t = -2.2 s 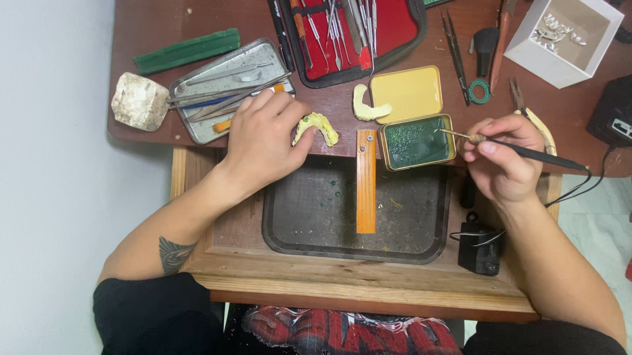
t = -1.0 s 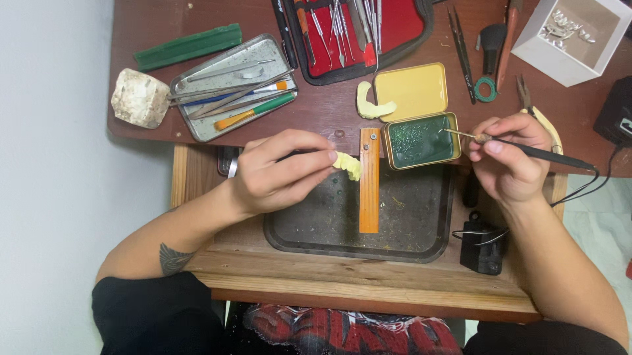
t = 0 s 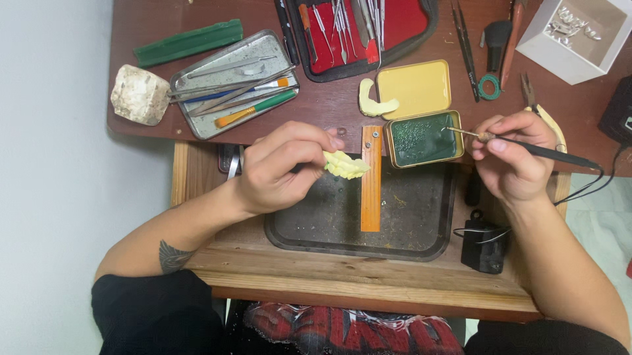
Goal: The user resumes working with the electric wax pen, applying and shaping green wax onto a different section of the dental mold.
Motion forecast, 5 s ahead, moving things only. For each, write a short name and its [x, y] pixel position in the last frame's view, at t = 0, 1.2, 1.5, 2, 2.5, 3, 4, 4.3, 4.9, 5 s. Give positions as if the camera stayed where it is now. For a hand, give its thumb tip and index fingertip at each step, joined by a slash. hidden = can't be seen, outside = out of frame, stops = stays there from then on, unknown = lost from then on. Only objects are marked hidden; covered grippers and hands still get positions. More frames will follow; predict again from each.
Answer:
yellow dental mold with green wax: [346, 166] [352, 163] [370, 180] [415, 199] [412, 197] [408, 194] [412, 189] [413, 186] [411, 195] [410, 198]
black electric wax pen: [527, 148] [528, 147] [560, 170] [486, 241] [482, 243] [477, 240] [479, 237] [464, 244] [478, 235] [476, 240]
left hand: [324, 149]/[323, 159] [338, 157]/[323, 154] [356, 169]/[352, 170] [404, 189]/[402, 189] [398, 201]/[401, 198] [391, 195]/[401, 197] [393, 194]/[396, 190] [397, 189]/[400, 189] [392, 197]/[392, 197] [391, 201]/[392, 198]
right hand: [491, 145]/[496, 133] [494, 142]/[498, 130] [542, 148]/[521, 135] [410, 215]/[469, 229] [414, 224]/[457, 242] [410, 222]/[456, 244] [415, 223]/[454, 235] [410, 224]/[432, 232] [407, 233]/[456, 240] [402, 236]/[452, 242]

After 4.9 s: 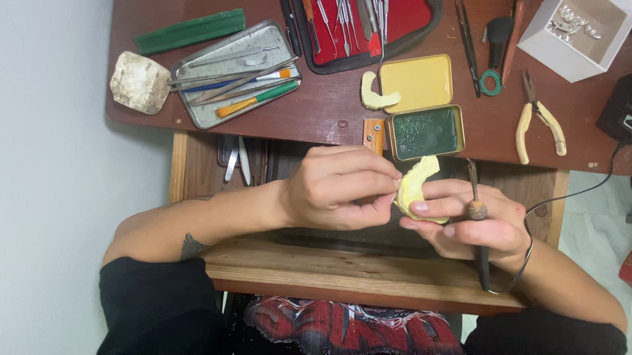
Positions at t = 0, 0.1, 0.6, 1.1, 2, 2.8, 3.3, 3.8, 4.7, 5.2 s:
yellow dental mold with green wax: [413, 185] [411, 189] [415, 185] [412, 185] [421, 193] [419, 190] [413, 192] [416, 192] [421, 194] [414, 201]
black electric wax pen: [479, 227] [477, 231] [485, 225] [477, 223] [506, 195] [504, 188] [499, 186] [502, 187] [505, 186] [503, 197]
left hand: [394, 186]/[394, 186] [393, 190]/[394, 187] [399, 192]/[396, 190] [390, 191]/[391, 192] [405, 204]/[405, 187] [405, 206]/[403, 189] [406, 219]/[399, 186] [403, 221]/[397, 181] [386, 203]/[406, 193] [389, 208]/[393, 185]
right hand: [407, 226]/[457, 231] [403, 228]/[452, 234] [417, 224]/[460, 229] [410, 221]/[456, 228] [448, 216]/[489, 198] [439, 199]/[480, 185] [435, 204]/[473, 184] [440, 211]/[475, 182] [438, 198]/[472, 177] [452, 220]/[475, 197]

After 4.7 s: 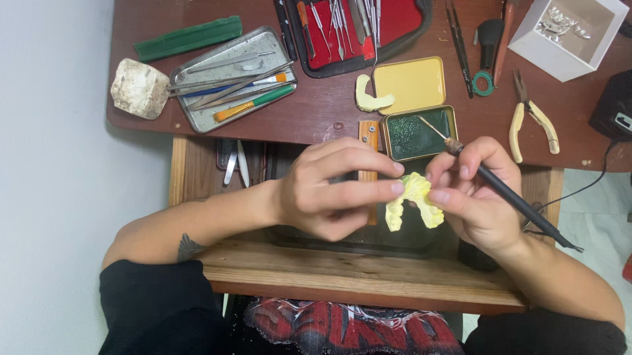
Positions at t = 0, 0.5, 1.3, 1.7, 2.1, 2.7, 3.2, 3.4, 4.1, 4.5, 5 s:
yellow dental mold with green wax: [415, 191] [408, 198] [405, 216] [402, 217] [412, 216] [413, 221] [412, 207] [413, 195] [401, 188] [403, 188] [413, 185]
black electric wax pen: [497, 182] [494, 193] [484, 200] [484, 199] [489, 200] [492, 206] [493, 212] [499, 207] [492, 210] [494, 204] [499, 206]
left hand: [380, 201]/[398, 190] [383, 205]/[385, 183] [385, 208]/[393, 203] [385, 224]/[395, 221] [389, 229]/[394, 229] [383, 241]/[392, 237] [395, 231]/[396, 212] [397, 229]/[393, 212] [398, 226]/[389, 211] [396, 219]/[389, 209] [390, 208]/[397, 198]
right hand: [432, 196]/[465, 175] [445, 217]/[467, 194] [426, 223]/[457, 199] [422, 222]/[453, 198] [428, 226]/[467, 201] [434, 223]/[469, 211] [434, 217]/[469, 212] [431, 208]/[476, 203] [417, 221]/[464, 207] [425, 217]/[468, 203] [430, 217]/[472, 204]

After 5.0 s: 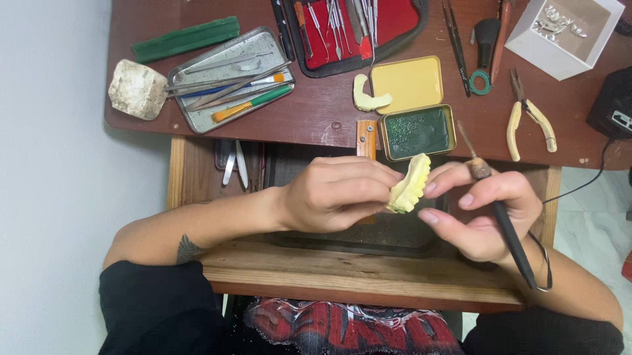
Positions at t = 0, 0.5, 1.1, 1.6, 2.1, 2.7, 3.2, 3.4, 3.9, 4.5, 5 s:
yellow dental mold with green wax: [411, 184] [407, 195] [354, 136] [354, 149] stops
black electric wax pen: [497, 205] [490, 196] [516, 134] [513, 134] [502, 146] [502, 149] [502, 147] [502, 147] [502, 147] [501, 148] [481, 192]
left hand: [388, 207]/[395, 198] [390, 229]/[401, 191] [357, 167]/[360, 106] [353, 178]/[357, 121] [354, 183]/[361, 125] [353, 187]/[359, 131] [354, 187]/[360, 131] [354, 187]/[360, 131] [354, 187]/[360, 131] [354, 187]/[360, 131] [353, 183]/[359, 125]
right hand: [428, 217]/[470, 203] [425, 193]/[463, 191] [475, 127]/[488, 115] [468, 137]/[483, 119] [453, 136]/[469, 130] [452, 134]/[468, 133] [452, 132]/[467, 132] [452, 132]/[467, 132] [452, 135]/[466, 132] [452, 135]/[466, 131] [429, 190]/[443, 182]

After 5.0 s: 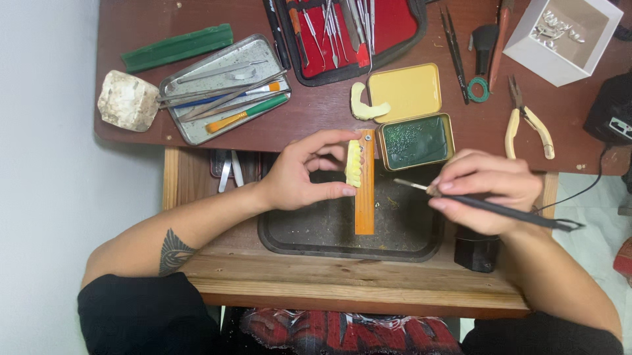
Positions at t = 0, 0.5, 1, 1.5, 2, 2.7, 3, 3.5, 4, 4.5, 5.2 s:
black electric wax pen: [481, 204] [454, 210] [455, 207] [477, 191] [515, 156] [504, 157] [500, 158] [499, 156] [500, 156] [503, 163] [521, 180]
right hand: [429, 200]/[443, 193] [401, 201]/[409, 200] [403, 199]/[411, 199] [430, 194]/[441, 180] [469, 145]/[483, 137] [455, 137]/[470, 142] [452, 136]/[463, 139] [452, 136]/[465, 138] [452, 136]/[464, 139] [455, 148]/[469, 142] [473, 183]/[495, 170]

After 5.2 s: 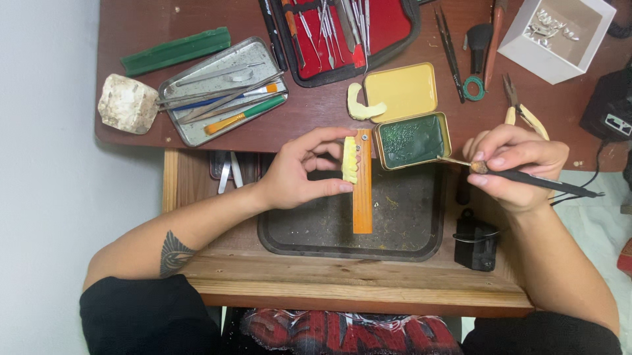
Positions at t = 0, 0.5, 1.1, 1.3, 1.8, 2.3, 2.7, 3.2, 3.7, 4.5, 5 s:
yellow dental mold with green wax: [350, 160] [349, 160] [351, 161] [350, 162] [350, 161] [350, 161] [350, 161] [351, 161] [350, 161] [350, 161] [364, 158]
black electric wax pen: [516, 177] [515, 172] [500, 156] [503, 154] [502, 149] [504, 148] [506, 146] [517, 148] [517, 148] [498, 154] [499, 153]
left hand: [349, 190]/[353, 133] [349, 190]/[353, 133] [350, 191]/[354, 133] [350, 191]/[354, 133] [350, 191]/[354, 133] [350, 190]/[353, 134] [350, 190]/[354, 134] [350, 191]/[354, 133] [350, 191]/[354, 133] [350, 190]/[354, 134] [361, 192]/[370, 130]
right hand: [469, 181]/[491, 167] [474, 183]/[493, 161] [453, 143]/[472, 134] [456, 142]/[471, 136] [455, 143]/[470, 131] [474, 150]/[468, 126] [476, 145]/[473, 131] [491, 140]/[487, 125] [489, 144]/[480, 136] [455, 143]/[463, 136] [453, 138]/[464, 135]

